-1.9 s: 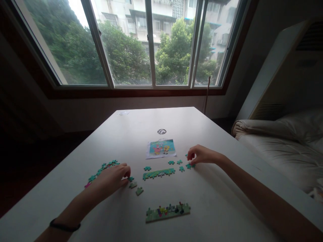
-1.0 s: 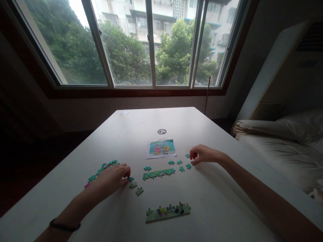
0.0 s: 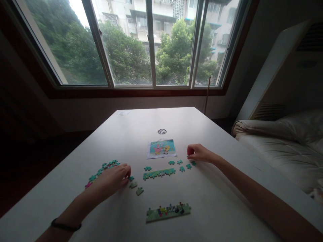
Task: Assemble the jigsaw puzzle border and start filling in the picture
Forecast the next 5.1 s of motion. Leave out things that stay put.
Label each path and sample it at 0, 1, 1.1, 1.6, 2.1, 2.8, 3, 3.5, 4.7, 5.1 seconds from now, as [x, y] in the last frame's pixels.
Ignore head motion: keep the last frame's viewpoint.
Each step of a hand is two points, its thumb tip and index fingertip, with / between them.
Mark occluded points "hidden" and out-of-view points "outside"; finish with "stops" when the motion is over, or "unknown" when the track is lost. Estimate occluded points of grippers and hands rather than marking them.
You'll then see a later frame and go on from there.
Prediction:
teal puzzle piece: [189, 156] [178, 168] [177, 169] [176, 169] [176, 169] [176, 169] [181, 158] [185, 155] stops
teal puzzle piece: [189, 166] [189, 166] [189, 166] [189, 166] [189, 166] [189, 166] [189, 166] [189, 166] [176, 168] [177, 168]
left hand: [125, 178]/[127, 179] [125, 178]/[128, 179] [125, 178]/[128, 179] [143, 172]/[149, 169] [160, 190]/[168, 178] [159, 189]/[167, 179] stops
right hand: [189, 158]/[189, 156] [178, 168]/[179, 164] [179, 168]/[178, 166] [179, 168]/[176, 168] [178, 169]/[176, 169] [177, 168]/[176, 167] [181, 157]/[180, 157] [192, 169]/[189, 162] [178, 168]/[175, 169] [178, 168]/[175, 167]

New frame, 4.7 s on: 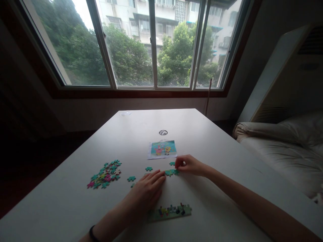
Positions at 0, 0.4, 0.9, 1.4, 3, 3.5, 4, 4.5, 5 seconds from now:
teal puzzle piece: [177, 169] [178, 169] [177, 169] [177, 167] [182, 163] stops
left hand: [159, 189]/[168, 180] [159, 188]/[168, 180] [159, 188]/[168, 180] [158, 188]/[168, 180] [150, 179]/[160, 172] [150, 181]/[156, 181] [139, 180]/[147, 177] [137, 191]/[141, 187] [134, 187]/[143, 188]
right hand: [179, 169]/[176, 170] [179, 169]/[175, 168] [179, 169]/[175, 169] [178, 169]/[175, 167] [188, 151]/[186, 151] stops

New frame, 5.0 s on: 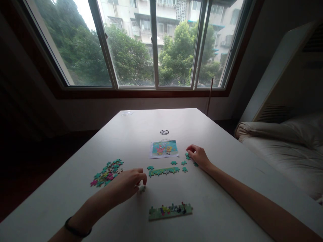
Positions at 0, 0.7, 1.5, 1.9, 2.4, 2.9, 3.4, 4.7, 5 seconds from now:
light green edge puzzle piece: [142, 189] [142, 188] [141, 197] stops
left hand: [136, 186]/[144, 187] [137, 190]/[143, 188] [138, 189]/[137, 191] [132, 182]/[135, 181] [134, 184]/[136, 185] [135, 185]/[137, 185] [135, 184]/[139, 184] [142, 177]/[147, 179] [131, 170]/[138, 171]

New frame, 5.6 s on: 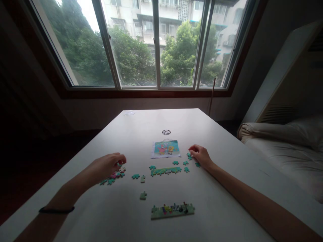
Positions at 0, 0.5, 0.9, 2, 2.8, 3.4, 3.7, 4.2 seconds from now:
left hand: [120, 167]/[124, 166] [102, 168]/[107, 167] [96, 172]/[103, 168] [122, 170]/[122, 171] [123, 164]/[123, 166] [119, 162]/[123, 161] [114, 170]/[119, 168] [111, 167]/[123, 161]

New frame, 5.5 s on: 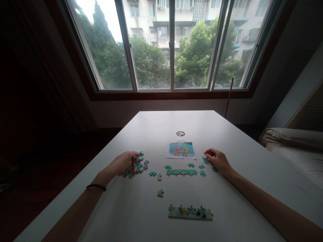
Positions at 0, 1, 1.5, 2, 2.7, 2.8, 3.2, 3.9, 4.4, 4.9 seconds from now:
left hand: [129, 161]/[140, 158] [131, 160]/[134, 160] [129, 156]/[130, 156] [128, 161]/[128, 159] [122, 168]/[120, 165] [121, 172]/[121, 167] [120, 174]/[120, 168] [127, 169]/[128, 167] [127, 164]/[131, 161] [130, 165]/[131, 163]

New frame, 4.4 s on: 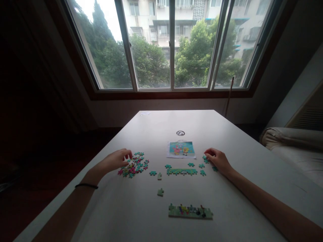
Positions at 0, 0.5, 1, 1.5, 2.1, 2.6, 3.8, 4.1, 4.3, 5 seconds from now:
left hand: [127, 163]/[131, 160] [130, 164]/[131, 162] [132, 170]/[134, 167] [130, 168]/[131, 167] [133, 169]/[133, 167] [132, 171]/[132, 171] [132, 162]/[126, 162] [133, 161]/[126, 163] [133, 162]/[126, 163] [130, 164]/[128, 165]

